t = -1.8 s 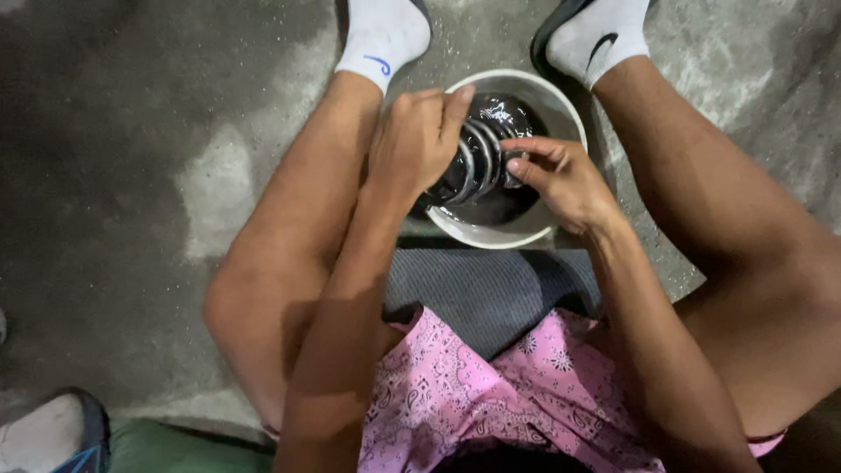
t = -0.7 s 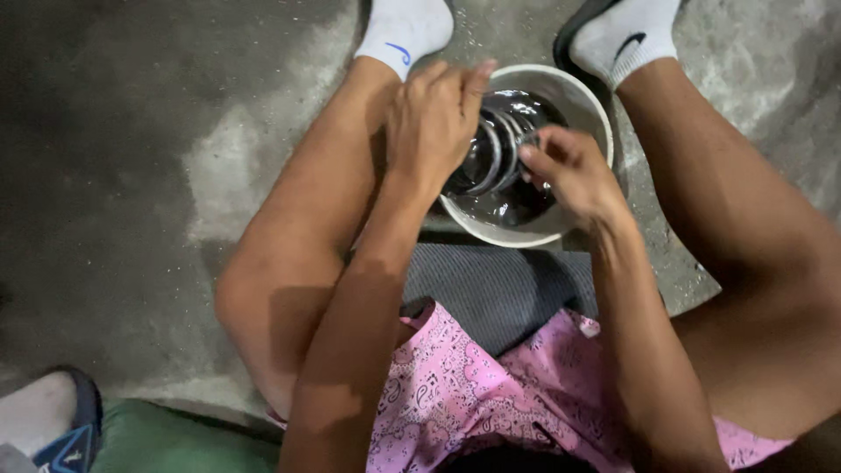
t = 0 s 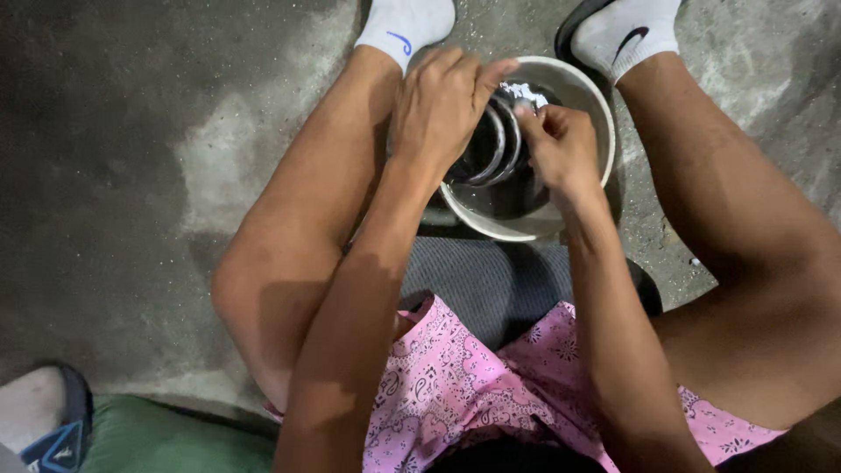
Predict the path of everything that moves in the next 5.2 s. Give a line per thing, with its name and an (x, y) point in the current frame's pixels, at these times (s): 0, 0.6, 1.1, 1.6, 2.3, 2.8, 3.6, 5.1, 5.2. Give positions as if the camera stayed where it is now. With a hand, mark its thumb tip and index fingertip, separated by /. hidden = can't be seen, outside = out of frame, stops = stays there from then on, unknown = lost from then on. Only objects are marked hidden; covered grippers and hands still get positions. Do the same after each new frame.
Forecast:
black metal coil spring: (490, 142) (513, 142) (518, 168) (516, 162) (522, 143) (528, 139) (534, 137) (542, 150) (543, 151)
small dark scrubbing pad: (540, 129) (567, 136) hidden hidden hidden hidden hidden hidden hidden
left hand: (510, 62)/(476, 77) (532, 60)/(496, 74) (556, 110)/(528, 109) (553, 97)/(524, 120) (552, 64)/(508, 98) (559, 55)/(516, 90) (568, 57)/(522, 94) (578, 71)/(529, 109) (578, 72)/(530, 107)
right hand: (523, 113)/(527, 140) (559, 137)/(564, 137) (543, 118)/(560, 130) (545, 121)/(560, 137) (551, 132)/(563, 148) (559, 116)/(567, 133) (557, 86)/(574, 108) (569, 123)/(575, 136) (578, 135)/(577, 137)

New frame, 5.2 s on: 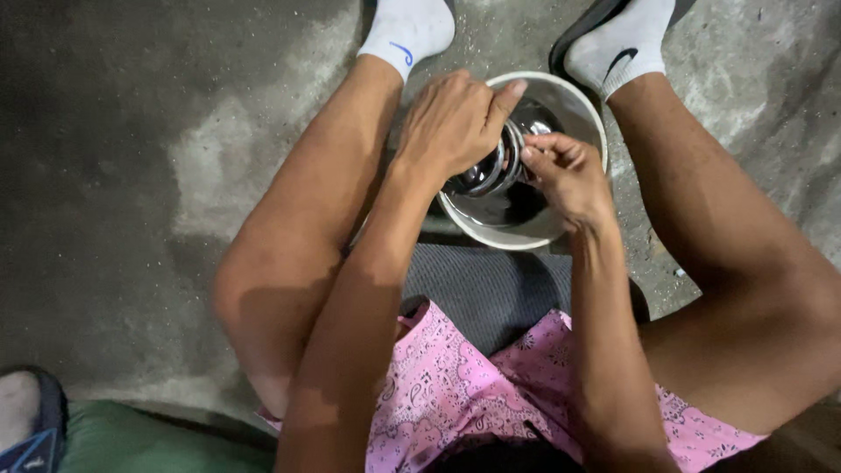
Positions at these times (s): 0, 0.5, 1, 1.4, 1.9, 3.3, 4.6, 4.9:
black metal coil spring: (489, 160) (485, 170) (480, 177) (480, 180) (481, 183) (500, 185) (506, 173) (513, 165)
small dark scrubbing pad: hidden hidden hidden hidden hidden hidden (557, 169) (573, 156)
left hand: (517, 84)/(478, 117) (512, 96)/(478, 122) (513, 109)/(477, 132) (507, 107)/(469, 132) (516, 112)/(474, 133) (505, 115)/(477, 141) (516, 96)/(493, 111) (538, 107)/(520, 109)
right hand: (527, 146)/(526, 147) (508, 134)/(521, 153) (508, 137)/(517, 156) (505, 139)/(515, 156) (507, 146)/(513, 160) (534, 183)/(531, 194) (579, 173)/(571, 160) (587, 158)/(574, 144)

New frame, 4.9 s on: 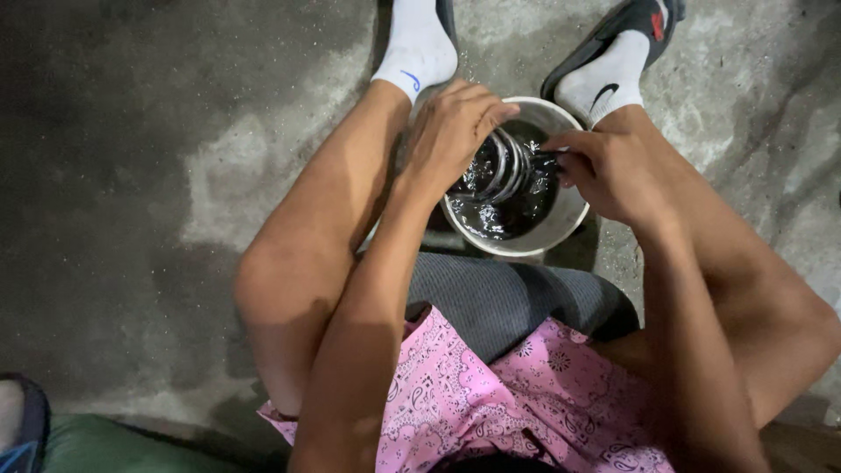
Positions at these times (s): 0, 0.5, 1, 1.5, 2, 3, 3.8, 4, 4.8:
black metal coil spring: (491, 164) (495, 160) (498, 156) (497, 160) (497, 171) (489, 188) (497, 188) (496, 192) (503, 182)
small dark scrubbing pad: (548, 158) (531, 190) (518, 215) (543, 168) (537, 174) hidden (551, 173) (547, 192) (543, 180)
left hand: (513, 109)/(497, 113) (505, 93)/(495, 104) (508, 85)/(498, 104) (523, 99)/(493, 121) (517, 113)/(487, 134) (508, 128)/(483, 147) (514, 137)/(492, 153) (516, 136)/(492, 154) (512, 111)/(489, 149)
right hand: (561, 159)/(549, 147) (532, 218)/(529, 217) (510, 232)/(511, 224) (521, 155)/(537, 164) (521, 165)/(519, 165) (507, 156)/(518, 177) (545, 177)/(543, 172) (532, 190)/(537, 186) (540, 184)/(543, 178)

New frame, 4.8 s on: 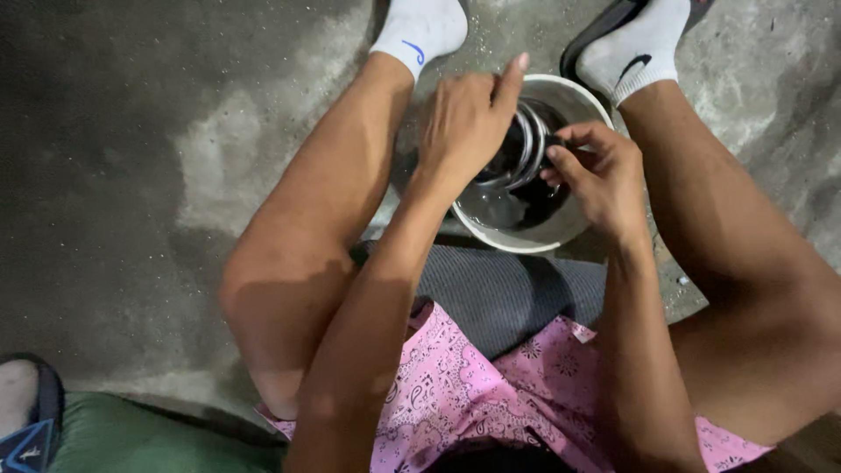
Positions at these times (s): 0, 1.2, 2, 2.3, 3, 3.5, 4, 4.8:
black metal coil spring: (510, 146) (507, 139) (517, 141) (523, 136) (524, 136) (530, 150) (533, 149) (491, 153)
small dark scrubbing pad: (556, 143) (550, 149) (555, 150) (557, 161) hidden hidden hidden (510, 168)
left hand: (521, 61)/(495, 108) (534, 57)/(503, 71) (520, 116)/(511, 109) (528, 115)/(518, 114) (528, 109)/(519, 114) (530, 106)/(519, 111) (531, 104)/(523, 103) (478, 113)/(479, 103)
right hand: (552, 148)/(556, 141) (540, 152)/(543, 146) (540, 144)/(551, 151) (541, 160)/(551, 159) (548, 133)/(560, 160) (563, 111)/(563, 151) (520, 214)/(536, 217) (506, 163)/(511, 177)

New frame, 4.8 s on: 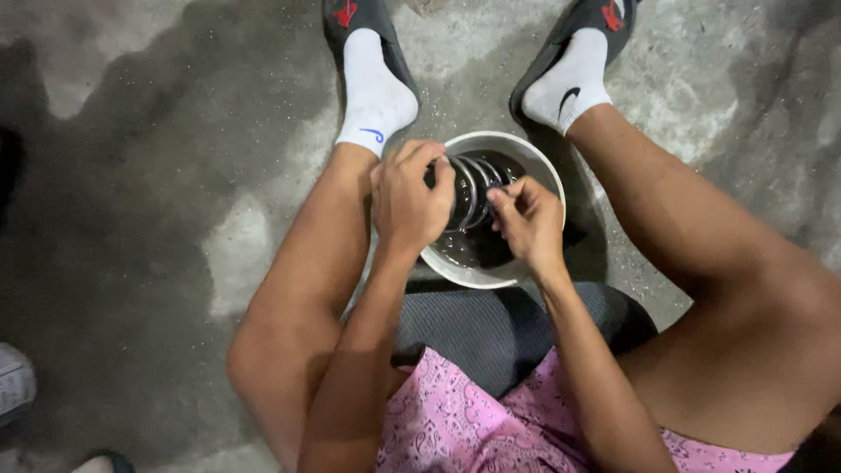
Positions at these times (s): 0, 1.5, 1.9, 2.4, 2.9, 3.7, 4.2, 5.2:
black metal coil spring: (467, 189) (448, 179) stops
left hand: (445, 158)/(445, 149) (423, 144)/(426, 139) (422, 141)/(423, 136) (417, 148)/(419, 145) (422, 149)/(423, 146) (425, 150)/(424, 148) stops
right hand: (490, 194)/(498, 205) (490, 182)/(491, 184) (467, 198)/(468, 187) (460, 222)/(461, 211) (468, 197)/(469, 191) (468, 182)/(462, 173) (461, 220)/(466, 203) (466, 158)/(469, 149)

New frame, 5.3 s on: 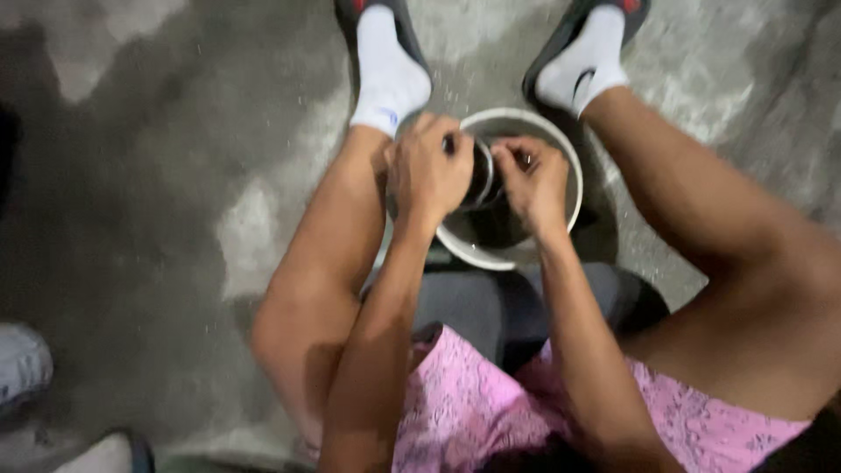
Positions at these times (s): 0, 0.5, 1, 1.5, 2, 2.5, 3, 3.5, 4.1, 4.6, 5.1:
black metal coil spring: (476, 171) (480, 168) (479, 166) (482, 162) (444, 169) (445, 171) (435, 172) (439, 164) (449, 161) (424, 172) (400, 166)
left hand: (463, 135)/(460, 134) (461, 130)/(459, 132) (461, 127)/(459, 129) (461, 123)/(458, 127) (319, 128)/(313, 144) (352, 136)/(363, 151) (329, 149)/(342, 163) (255, 204)/(258, 208) (545, 329)/(551, 324) (533, 345)/(549, 333) (470, 289)/(483, 283)
right hand: (495, 147)/(498, 138) (492, 148)/(490, 170) (488, 151)/(485, 173) (486, 163)/(489, 174) (461, 155)/(460, 175) (471, 162)/(466, 180) (461, 164)/(458, 184) (460, 158)/(455, 177) (465, 171)/(484, 185) (460, 171)/(472, 181) (442, 165)/(441, 169)

